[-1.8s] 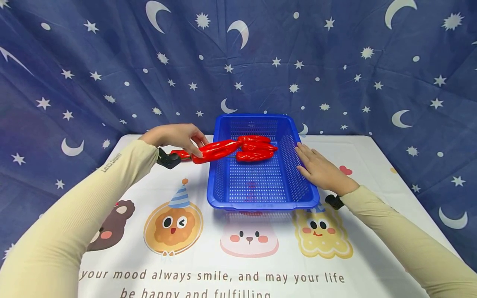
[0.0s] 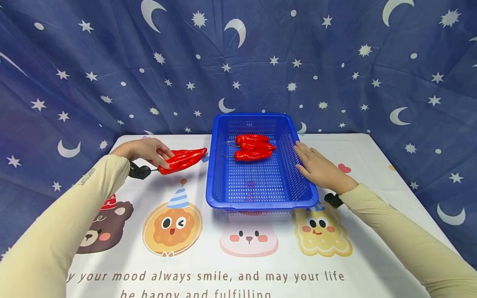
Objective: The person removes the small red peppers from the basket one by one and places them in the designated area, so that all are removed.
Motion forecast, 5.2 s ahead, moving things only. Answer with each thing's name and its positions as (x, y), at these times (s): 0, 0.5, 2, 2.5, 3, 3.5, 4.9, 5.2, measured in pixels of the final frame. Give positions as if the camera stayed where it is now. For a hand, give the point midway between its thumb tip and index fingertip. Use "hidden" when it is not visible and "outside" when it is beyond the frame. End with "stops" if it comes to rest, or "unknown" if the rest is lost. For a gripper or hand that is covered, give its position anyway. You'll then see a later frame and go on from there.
left hand: (172, 164) (170, 165) (174, 169) (174, 169) (171, 169) (170, 167) (167, 158) (164, 151)

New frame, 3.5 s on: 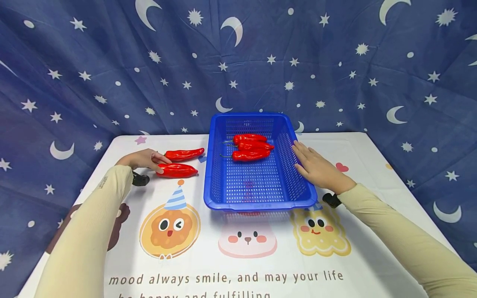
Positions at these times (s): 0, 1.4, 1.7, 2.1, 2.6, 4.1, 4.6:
left hand: (167, 168) (163, 159) (161, 152) (161, 143) (166, 136) (189, 134) (196, 135)

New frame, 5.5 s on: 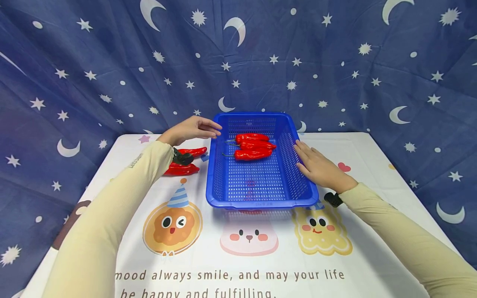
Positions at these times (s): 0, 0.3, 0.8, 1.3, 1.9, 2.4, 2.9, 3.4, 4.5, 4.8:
left hand: (217, 133) (226, 133) (234, 135) (240, 138) (245, 139) (250, 140) (254, 141) (259, 141) (256, 147) (257, 148)

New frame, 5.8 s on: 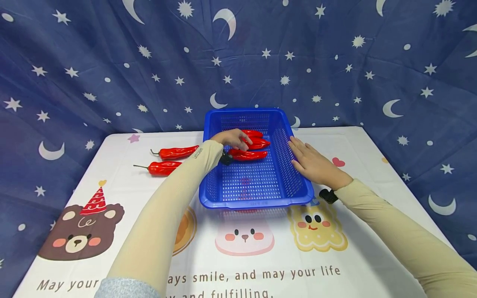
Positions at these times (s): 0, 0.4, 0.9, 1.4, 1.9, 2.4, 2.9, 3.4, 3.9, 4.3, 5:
left hand: (248, 147) (246, 149) (243, 152) (243, 155) (245, 157) (245, 157) (245, 159) (245, 159) (246, 160) (246, 161) (248, 156)

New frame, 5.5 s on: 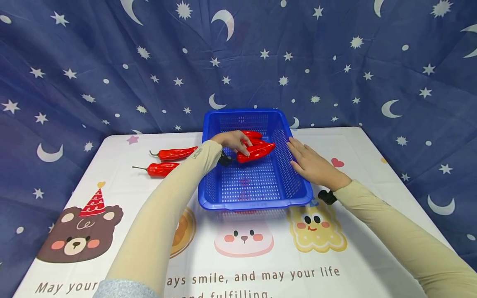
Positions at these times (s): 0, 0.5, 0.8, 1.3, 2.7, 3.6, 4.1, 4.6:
red chili pepper: (255, 153) (252, 148) (251, 147) (249, 146) (229, 149) (198, 149) (180, 157) (170, 167)
left hand: (249, 151) (246, 147) (245, 146) (243, 146) (225, 147) (190, 150) (173, 157) (164, 167)

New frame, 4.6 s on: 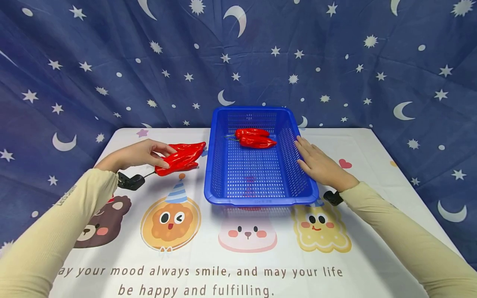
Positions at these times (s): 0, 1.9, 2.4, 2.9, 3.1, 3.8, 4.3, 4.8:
red chili pepper: (178, 161) (175, 176) stops
left hand: (173, 161) (170, 175) stops

